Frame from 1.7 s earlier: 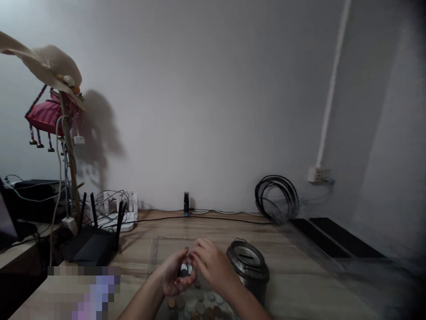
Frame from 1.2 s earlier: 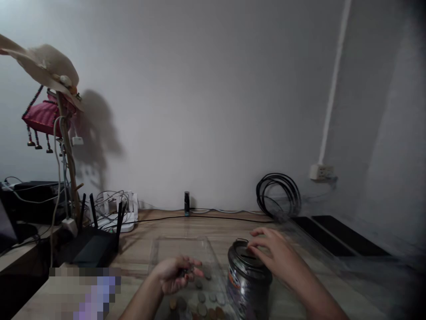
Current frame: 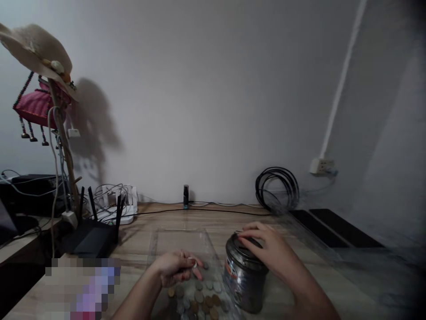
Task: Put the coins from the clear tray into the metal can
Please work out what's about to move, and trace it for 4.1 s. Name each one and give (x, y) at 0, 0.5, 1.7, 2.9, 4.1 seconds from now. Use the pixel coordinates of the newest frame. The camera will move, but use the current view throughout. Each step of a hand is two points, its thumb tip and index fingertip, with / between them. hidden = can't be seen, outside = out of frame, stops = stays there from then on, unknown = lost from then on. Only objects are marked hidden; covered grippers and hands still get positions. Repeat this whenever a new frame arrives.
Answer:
handful of coins: (190, 264) (188, 266) (178, 255) hidden hidden
left hand: (197, 259)/(201, 268) (194, 261)/(200, 261) (178, 238)/(188, 241) (175, 237)/(190, 239) (170, 230)/(187, 232)
right hand: (238, 236)/(236, 238) (206, 243)/(201, 246) (221, 230)/(214, 231) (173, 266)/(171, 268) (178, 262)/(175, 259)

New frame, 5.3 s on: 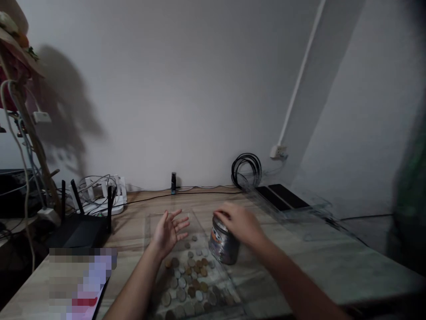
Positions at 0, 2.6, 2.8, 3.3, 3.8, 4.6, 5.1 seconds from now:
handful of coins: hidden hidden hidden (177, 274) (192, 265) (190, 261) (194, 261)
right hand: (214, 213)/(213, 216) (196, 299)/(185, 283) (220, 221)/(214, 213) (223, 214)/(218, 211) (192, 261)/(190, 264) (225, 216)/(220, 215) (227, 215)/(222, 215)

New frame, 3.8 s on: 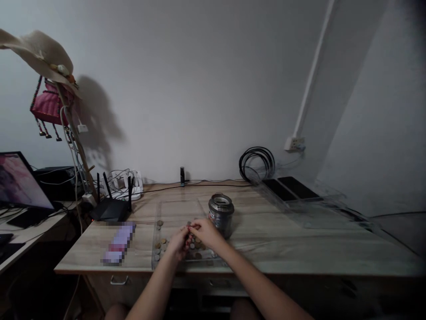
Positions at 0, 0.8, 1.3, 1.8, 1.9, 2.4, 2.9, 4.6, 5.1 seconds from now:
left hand: (192, 224)/(191, 229) (190, 225)/(189, 231) (193, 227)/(193, 230) (189, 228)/(190, 226) (188, 227)/(191, 226) (183, 223)/(191, 225) (177, 218)/(190, 220) (171, 259)/(171, 261) (177, 258)/(178, 260)
right hand: (189, 228)/(188, 232) (216, 197)/(213, 198) (219, 197)/(216, 198) (188, 228)/(185, 229) (193, 225)/(188, 227) (216, 198)/(212, 197) (195, 236)/(189, 240) unknown

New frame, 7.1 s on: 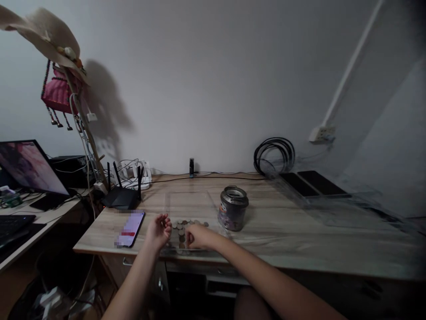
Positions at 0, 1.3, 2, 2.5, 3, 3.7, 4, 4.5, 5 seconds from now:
left hand: (165, 216)/(166, 216) (187, 220)/(182, 227) (172, 248)/(175, 248) (180, 244)/(178, 243) (183, 235)/(179, 237) (180, 214)/(182, 220) (179, 213)/(180, 219) (180, 214)/(182, 220) (182, 214)/(185, 220)
right hand: (191, 248)/(188, 242) (209, 244)/(199, 237) (219, 245)/(212, 251) (228, 192)/(224, 193) (236, 192)/(232, 194) (199, 229)/(197, 224) (194, 227)/(193, 222) (196, 231)/(192, 228) (234, 191)/(229, 191)

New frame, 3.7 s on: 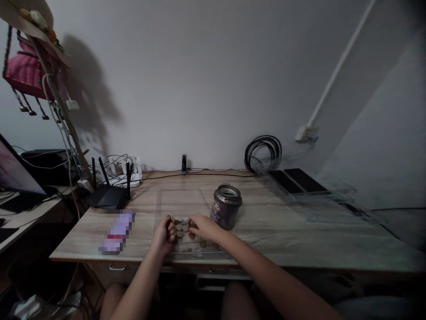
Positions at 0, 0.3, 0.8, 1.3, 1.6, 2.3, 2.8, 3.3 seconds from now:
handful of coins: (170, 228) (171, 226) (173, 224) (174, 222) (176, 219) (164, 228) stops
left hand: (172, 215)/(174, 221) (171, 214)/(173, 221) (173, 215)/(174, 221) (175, 215)/(178, 222) (176, 215)/(181, 218) (162, 217)/(167, 213) (155, 216)/(166, 213) (159, 214)/(170, 210)
right hand: (192, 229)/(189, 224) (187, 228)/(186, 222) (189, 231)/(185, 228) (229, 190)/(223, 190) (227, 190)/(221, 188) (232, 189)/(229, 191) (167, 235)/(164, 234) (229, 188)/(227, 191)

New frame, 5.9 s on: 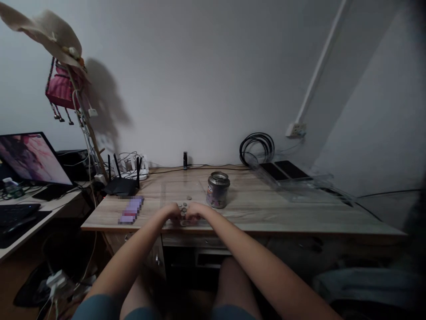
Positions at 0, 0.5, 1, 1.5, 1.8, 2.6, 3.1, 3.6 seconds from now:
left hand: (186, 212)/(183, 212) (180, 222)/(181, 222) (178, 224)/(180, 220) (183, 208)/(181, 205) (182, 206)/(179, 204) (182, 205)/(180, 204) stops
right hand: (182, 219)/(185, 220) (185, 222)/(186, 222) (187, 224)/(186, 224) (216, 170)/(216, 172) (220, 177)/(217, 178) (222, 178)/(218, 180) (219, 177)/(215, 178) (223, 176)/(222, 176)

